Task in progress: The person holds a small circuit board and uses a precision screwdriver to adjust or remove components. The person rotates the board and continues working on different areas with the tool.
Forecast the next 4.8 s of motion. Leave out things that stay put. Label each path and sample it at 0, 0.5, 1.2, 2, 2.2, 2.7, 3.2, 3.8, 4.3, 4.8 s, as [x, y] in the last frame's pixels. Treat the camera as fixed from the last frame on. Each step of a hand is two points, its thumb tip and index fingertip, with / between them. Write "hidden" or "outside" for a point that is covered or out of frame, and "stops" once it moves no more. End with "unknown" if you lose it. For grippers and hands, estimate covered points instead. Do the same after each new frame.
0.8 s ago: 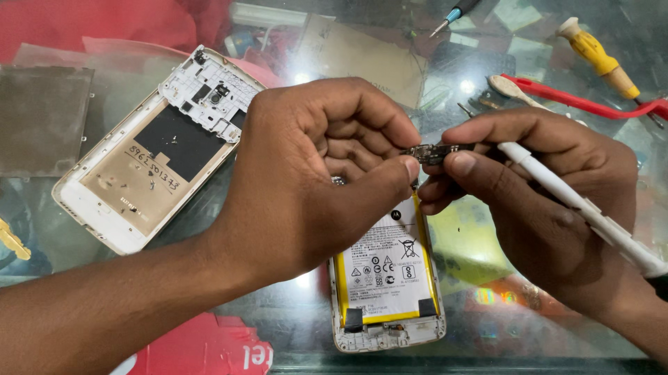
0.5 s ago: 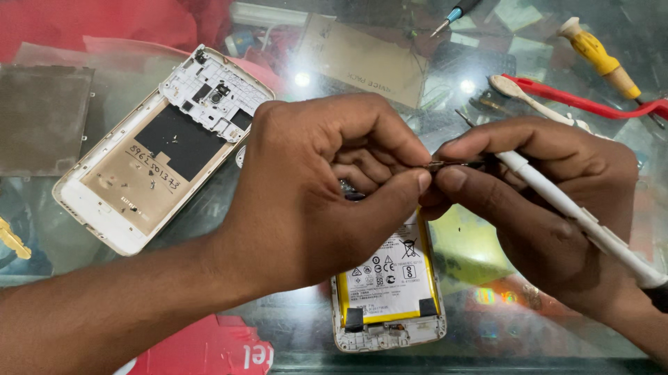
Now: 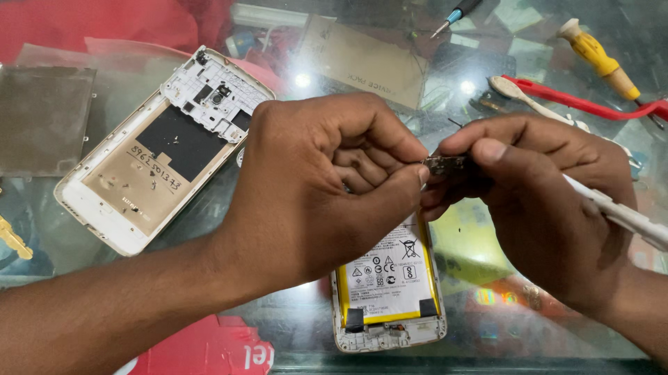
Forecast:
white-handled soldering iron: [592, 195] [580, 205] [584, 203] [583, 211] [583, 211] [582, 213] [582, 210] [584, 203] [593, 197] [594, 197]
left hand: [424, 171]/[416, 166] [415, 176]/[411, 165] [416, 179]/[418, 170] [434, 177]/[433, 162] [437, 181]/[430, 167] [434, 182]/[426, 169] [414, 174]/[433, 151] [403, 165]/[431, 147] [411, 175]/[436, 147] [420, 172]/[432, 136]
right hand: [490, 153]/[453, 151] [465, 174]/[461, 157] [466, 174]/[470, 154] [463, 175]/[470, 158] [461, 176]/[468, 159] [461, 180]/[465, 163] [465, 178]/[472, 158] [467, 172]/[471, 152] [477, 166]/[466, 138] [485, 169]/[467, 137]

